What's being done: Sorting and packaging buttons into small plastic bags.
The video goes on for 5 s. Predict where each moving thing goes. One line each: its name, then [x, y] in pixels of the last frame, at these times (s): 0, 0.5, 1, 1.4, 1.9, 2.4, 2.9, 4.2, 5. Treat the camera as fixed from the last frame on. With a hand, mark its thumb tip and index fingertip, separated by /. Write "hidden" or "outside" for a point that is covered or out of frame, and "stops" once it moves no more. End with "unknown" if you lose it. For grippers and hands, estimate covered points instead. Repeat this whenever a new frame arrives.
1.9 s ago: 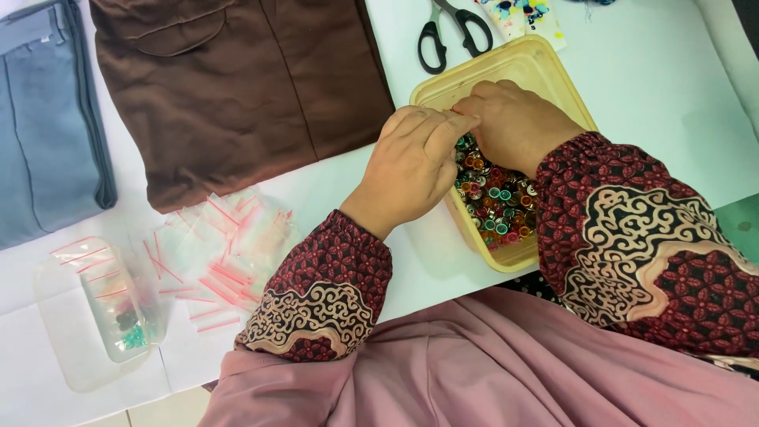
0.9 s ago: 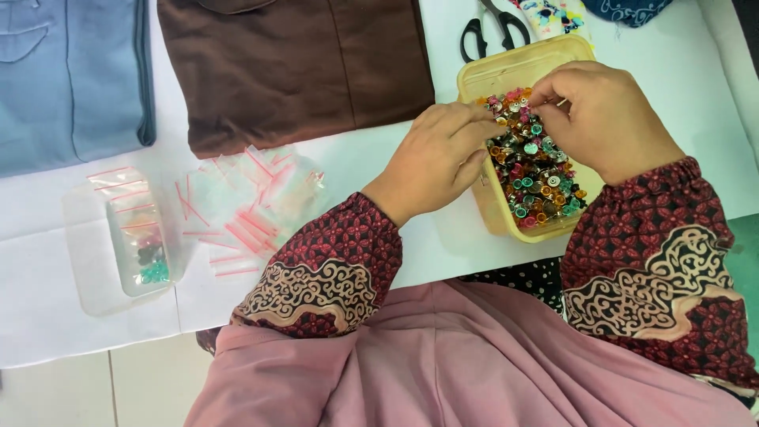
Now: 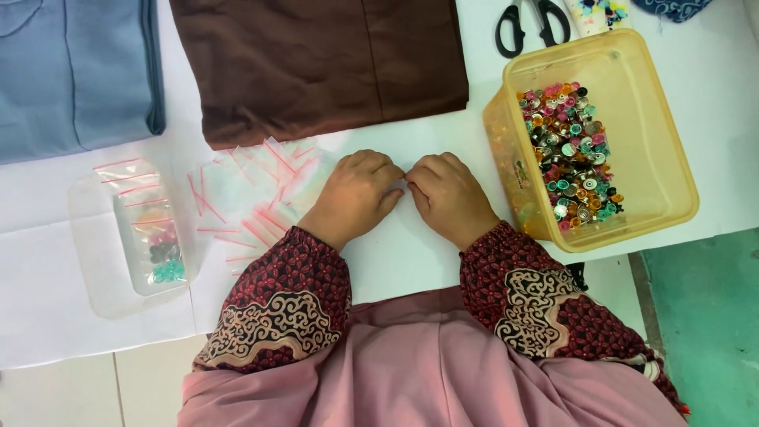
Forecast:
left hand: [396, 190]/[400, 175] [509, 187]/[516, 179] [559, 147]/[557, 148] [557, 144]/[565, 140] [444, 202]/[462, 183] [389, 174]/[388, 167] [389, 185]/[391, 177] [533, 173]/[514, 194] [403, 198]/[400, 189]
right hand: [412, 181]/[409, 182] [582, 137]/[577, 129] [577, 144]/[570, 153] [573, 138]/[568, 150] [463, 197]/[450, 203] [393, 178]/[386, 185] [396, 182]/[398, 187] [563, 162]/[558, 171] [421, 197]/[416, 196]

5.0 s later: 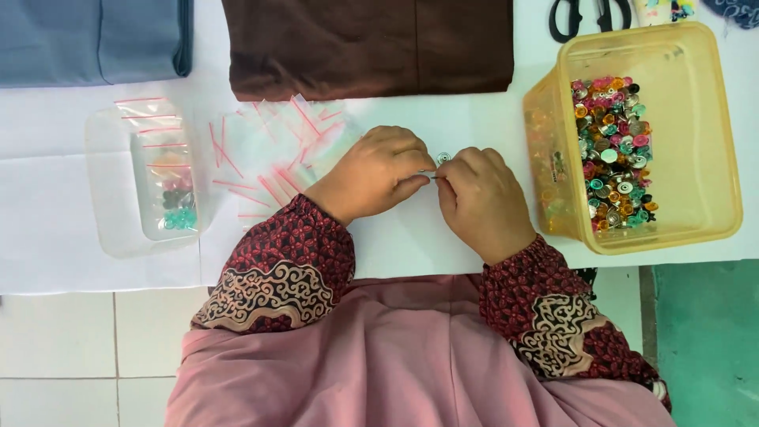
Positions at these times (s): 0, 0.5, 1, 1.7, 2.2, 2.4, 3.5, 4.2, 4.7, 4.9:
left hand: [429, 175]/[427, 166] [439, 173]/[440, 164] [599, 119]/[588, 132] [574, 128]/[559, 147] [620, 124]/[615, 133] [515, 164]/[516, 181] [601, 135]/[575, 142] [595, 120]/[562, 129] [609, 130]/[607, 125] [575, 160]/[588, 146]
right hand: [447, 177]/[442, 176] [458, 190]/[453, 185] [632, 128]/[630, 128] [624, 146]/[617, 156] [641, 131]/[633, 128] [527, 170]/[514, 163] [630, 120]/[608, 113] [595, 152]/[599, 153] [621, 117]/[629, 126] [609, 132]/[615, 144]

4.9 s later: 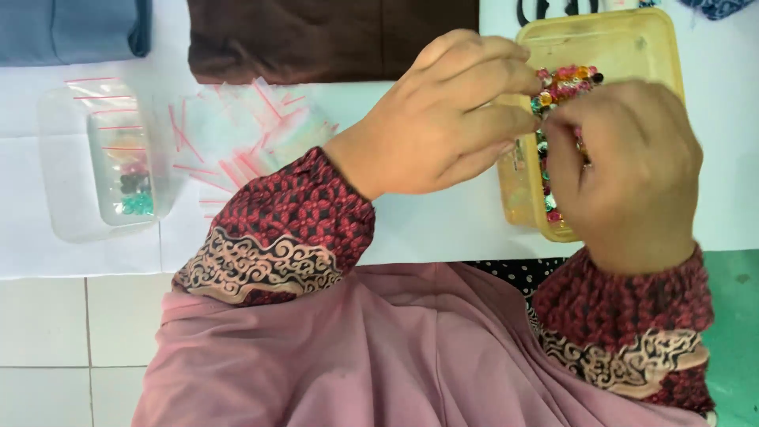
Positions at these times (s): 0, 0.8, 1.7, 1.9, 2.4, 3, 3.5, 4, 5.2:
left hand: [512, 137]/[530, 125] [367, 129]/[364, 134] [538, 126]/[531, 129] [529, 122]/[520, 132] [571, 99]/[578, 99] [379, 140]/[377, 136] [390, 153]/[394, 147] [446, 157]/[461, 152] [570, 135]/[550, 145]
right hand: [556, 112]/[561, 125] [376, 129]/[378, 130] [561, 136]/[572, 133] [553, 147]/[565, 141] [592, 115]/[600, 114] [420, 156]/[421, 149] [418, 150]/[415, 148] [489, 167]/[484, 151] [592, 128]/[587, 134]

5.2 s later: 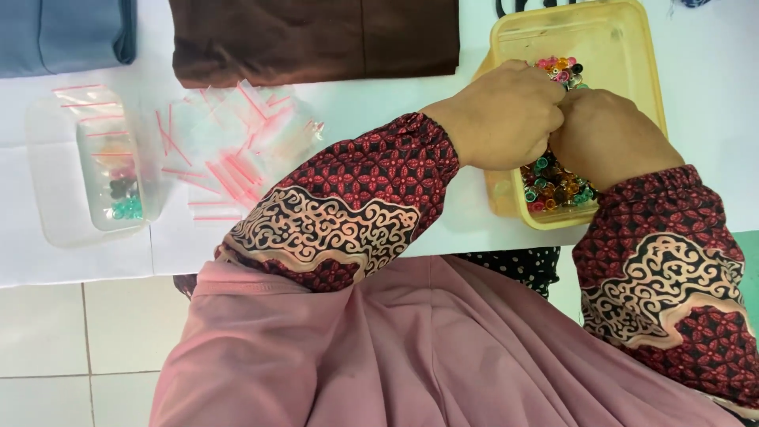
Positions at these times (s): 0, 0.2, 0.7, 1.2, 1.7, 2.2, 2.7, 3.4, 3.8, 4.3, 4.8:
pale green button: hidden hidden [330, 143] [346, 139] [358, 136] stops
silver button: hidden hidden hidden [348, 161] [368, 149] stops
silver button: hidden hidden hidden [346, 174] [343, 158] [349, 161] stops
left hand: [546, 130]/[528, 139] [536, 129]/[567, 127] [312, 131]/[329, 133] [322, 144]/[327, 141] [340, 160]/[336, 150] [348, 150]/[340, 158] [354, 158]/[346, 149] [348, 149]/[346, 143] [213, 88]/[237, 79] [214, 86]/[222, 70] [211, 96]/[216, 61]
right hand: [569, 122]/[564, 127] [571, 105]/[577, 111] [358, 151]/[349, 155] [351, 151]/[345, 157] [353, 182]/[352, 173] [353, 184]/[353, 186] [384, 168]/[375, 164] [456, 145]/[454, 145] [304, 95]/[293, 100] [264, 107]/[271, 98] [253, 103]/[261, 100]

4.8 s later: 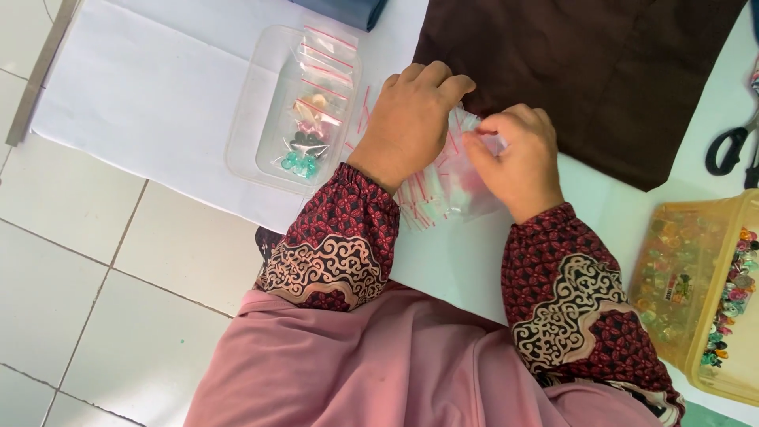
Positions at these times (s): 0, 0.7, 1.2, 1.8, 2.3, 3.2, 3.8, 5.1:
small clear zip bag: hidden [463, 143] [634, 111] [671, 139] [673, 152] [683, 194] [754, 178] [725, 216]
left hand: [439, 109]/[468, 84] [448, 98]/[477, 79] [685, 127]/[728, 82] [711, 135]/[702, 139] [732, 133]/[693, 133] [747, 133]/outside outside/[752, 199] [729, 189]/outside
right hand: [470, 134]/[480, 136] [460, 135]/[463, 141] [660, 128]/[670, 137] [707, 139]/[712, 148] [719, 138]/[707, 138] [744, 146]/[740, 145] [730, 154]/[729, 170] [700, 169]/[704, 161]

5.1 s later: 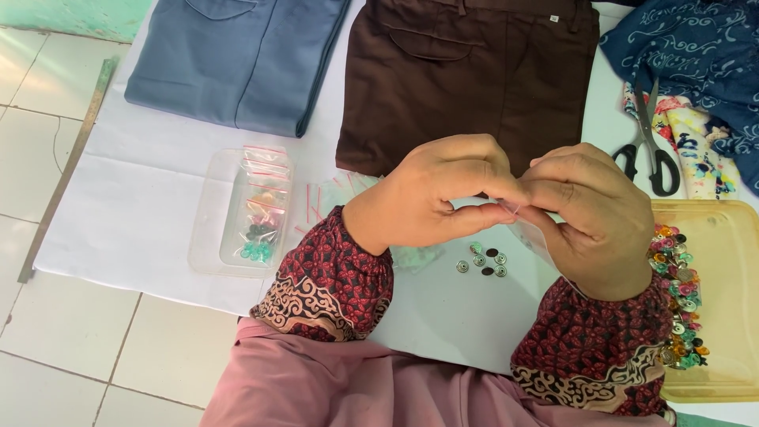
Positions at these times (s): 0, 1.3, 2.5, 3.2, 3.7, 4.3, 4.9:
small clear zip bag: [529, 230] [501, 245] [495, 256] [444, 227] [455, 185] [460, 202] [442, 228]
left hand: [513, 211]/[526, 201] [496, 207]/[503, 213] [499, 190]/[513, 202] [468, 249]/[484, 213] [456, 205]/[448, 169] [458, 241]/[463, 172] [463, 259]/[462, 225]
right hand: [510, 198]/[514, 192] [511, 192]/[506, 201] [499, 224]/[505, 218] [463, 237]/[464, 237] [487, 211]/[473, 178] [488, 215]/[470, 194] [464, 245]/[440, 224]

